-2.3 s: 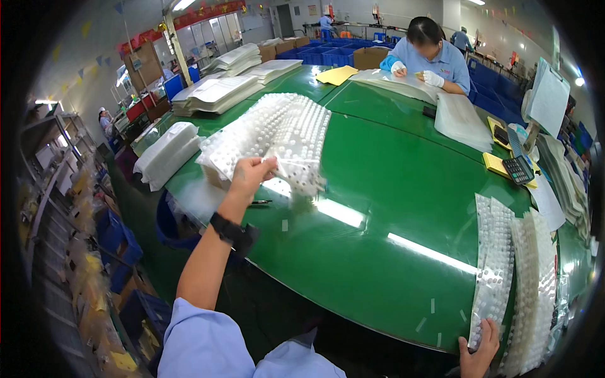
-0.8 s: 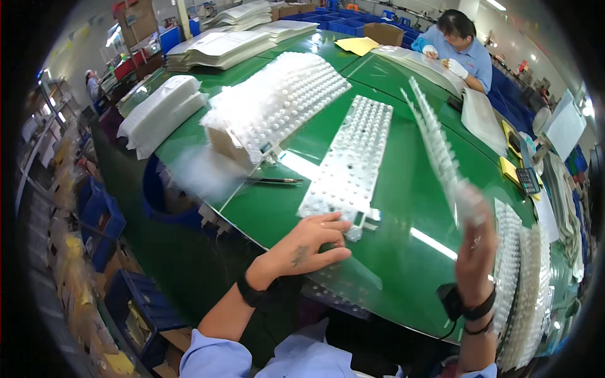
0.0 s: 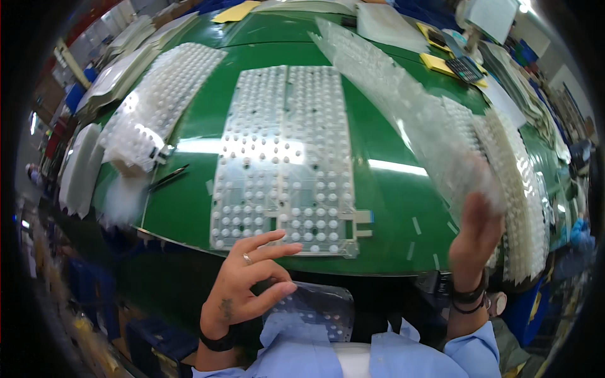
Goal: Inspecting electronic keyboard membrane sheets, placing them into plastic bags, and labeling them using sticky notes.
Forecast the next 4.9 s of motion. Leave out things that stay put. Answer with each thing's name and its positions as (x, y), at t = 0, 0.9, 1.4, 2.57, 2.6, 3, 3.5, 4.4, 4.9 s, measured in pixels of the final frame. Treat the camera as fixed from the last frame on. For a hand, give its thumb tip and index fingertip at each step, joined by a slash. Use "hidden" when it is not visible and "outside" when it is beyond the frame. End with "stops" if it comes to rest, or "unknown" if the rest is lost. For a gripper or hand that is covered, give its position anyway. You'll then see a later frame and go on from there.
keyboard membrane sheet with white domes: (411, 113) (437, 151) (427, 179) (398, 195) stops
clear plastic sticker backing sheet: (312, 312) (373, 304) (401, 298) (398, 297) (397, 297) (400, 295) (400, 294) (405, 286) (419, 301)
right hand: (470, 196)/(464, 172) (441, 257)/(431, 238) (432, 280)/(432, 259) (457, 250)/(456, 246) (454, 248)/(453, 245) (444, 248)/(445, 246) (442, 247)/(442, 245) (414, 299)/(424, 268) (416, 311)/(425, 296)

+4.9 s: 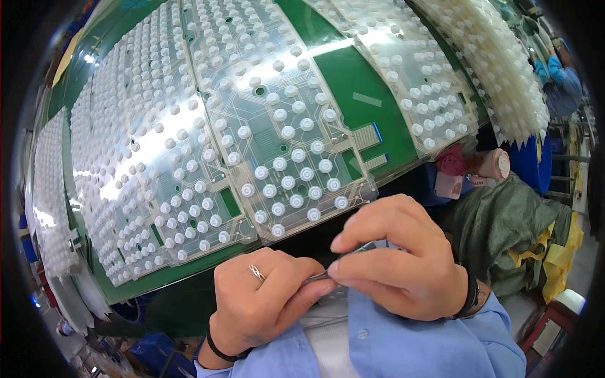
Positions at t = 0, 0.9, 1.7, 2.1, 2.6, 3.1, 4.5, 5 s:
keyboard membrane sheet with white domes: (263, 99) (263, 99) (263, 99) (263, 99) (263, 99) (275, 98) (402, 44) (402, 44)
clear plastic sticker backing sheet: (342, 265) (355, 243) (357, 244) (358, 244) (357, 242) hidden (289, 279) (302, 258)
left hand: (331, 287)/(315, 270) (340, 265)/(309, 256) unknown
right hand: (342, 284)/(337, 268) (371, 175)/(371, 170) (372, 175)/(370, 171) (372, 176)/(368, 168) (374, 181)/(369, 165) (354, 216)/(358, 215) (316, 269)/(307, 241) (352, 185)/(345, 173)

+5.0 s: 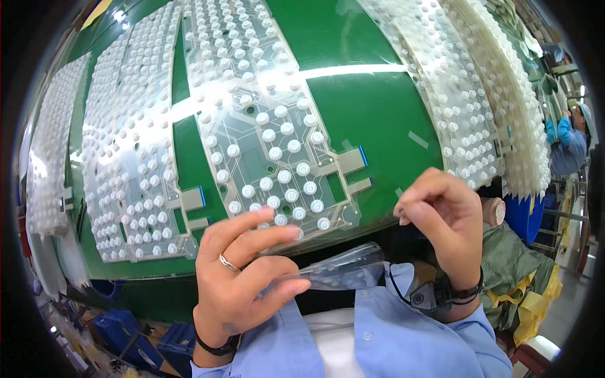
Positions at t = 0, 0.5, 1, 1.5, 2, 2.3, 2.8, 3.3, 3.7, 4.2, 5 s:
clear plastic sticker backing sheet: (340, 269) (338, 265) (338, 262) (338, 262) (337, 259) (333, 272) (331, 280) (355, 265) (353, 268) (352, 268) (348, 265)
left hand: (306, 282)/(286, 275) (311, 282)/(290, 278) (316, 288)/(288, 281) (315, 289)/(288, 280) (305, 278)/(285, 271) (302, 280)/(279, 276) (300, 287)/(283, 287) (331, 284)/(309, 277) (330, 288)/(303, 282) stops
right hand: (405, 212)/(401, 201) (358, 167)/(355, 164) (357, 168)/(354, 163) (356, 168)/(353, 164) (374, 221)/(376, 170) (369, 275)/(367, 246) (368, 280)/(373, 250) (381, 219)/(379, 211) (368, 209)/(365, 203) (370, 209)/(368, 203) (368, 218)/(364, 203)

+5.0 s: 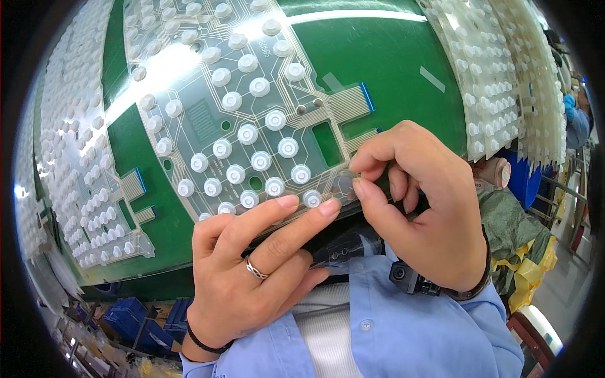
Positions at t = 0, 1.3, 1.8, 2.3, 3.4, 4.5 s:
keyboard membrane sheet with white domes: (83, 128) (126, 100) stops
clear plastic sticker backing sheet: (342, 246) (287, 276) (282, 275) (279, 262) (275, 261) (296, 262)
left hand: (318, 275)/(289, 270) (272, 294)/(241, 285) (253, 289)/(223, 286) (256, 289)/(220, 282) (258, 290)/(217, 281) (274, 281)/(248, 285)
right hand: (368, 185)/(361, 166) (306, 277)/(291, 264) (313, 152)/(310, 142) (256, 152)/(250, 146) (257, 148)/(247, 138) (307, 197)/(301, 182)

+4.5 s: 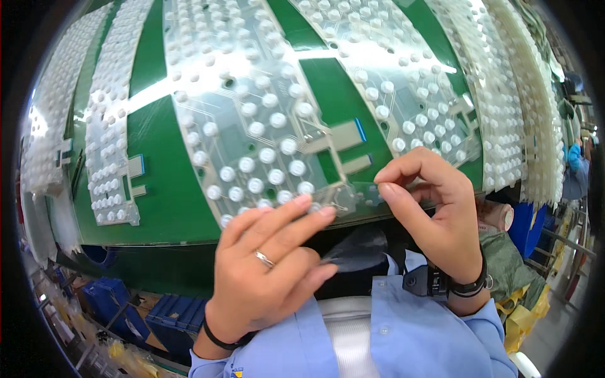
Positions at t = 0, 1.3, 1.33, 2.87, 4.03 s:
keyboard membrane sheet with white domes: (110, 113) (110, 113) (110, 113) (110, 113) (187, 87)
keyboard membrane sheet with white domes: (241, 94) (241, 94) (241, 94) (261, 71) (348, 33)
keyboard membrane sheet with white domes: (397, 76) (397, 76) (397, 76) (432, 28) (472, 59)
clear plastic sticker backing sheet: (354, 250) (347, 254) (347, 254) (356, 270) (337, 264)
left hand: (329, 268)/(306, 268) (324, 276)/(295, 271) (324, 276)/(296, 272) (336, 273)/(312, 271) (318, 272)/(287, 269)
right hand: (385, 192)/(382, 181) (362, 186)/(356, 180) (362, 187)/(355, 180) (530, 150)/(513, 118) (329, 266)/(322, 252)

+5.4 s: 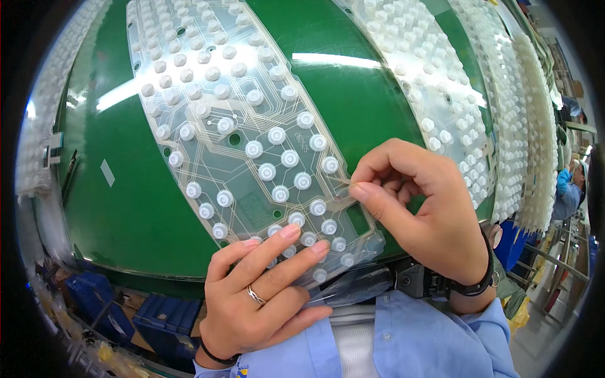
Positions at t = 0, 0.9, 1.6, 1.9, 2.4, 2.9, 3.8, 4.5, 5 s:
keyboard membrane sheet with white domes: (236, 123) (236, 123) (236, 123) (236, 123) (236, 123) (236, 123) (236, 123) (236, 123) (273, 134)
clear plastic sticker backing sheet: (352, 286) (351, 286) (351, 315) (370, 323) (348, 286) (348, 288) (347, 287) (352, 296) (265, 334)
left hand: (327, 313)/(283, 306) (329, 313)/(282, 305) (348, 326)/(322, 313) (371, 336)/(342, 320) (340, 304)/(310, 299) (338, 313)/(301, 304) (343, 310)/(305, 303) (334, 325)/(296, 314) (220, 342)/(215, 328)
right hand: (361, 193)/(362, 190) (360, 187)/(362, 188) (375, 318)/(366, 300) (382, 325)/(386, 324) (398, 230)/(393, 220) (369, 226)/(367, 221) (368, 224)/(365, 218) (390, 231)/(390, 203) (409, 259)/(388, 260)

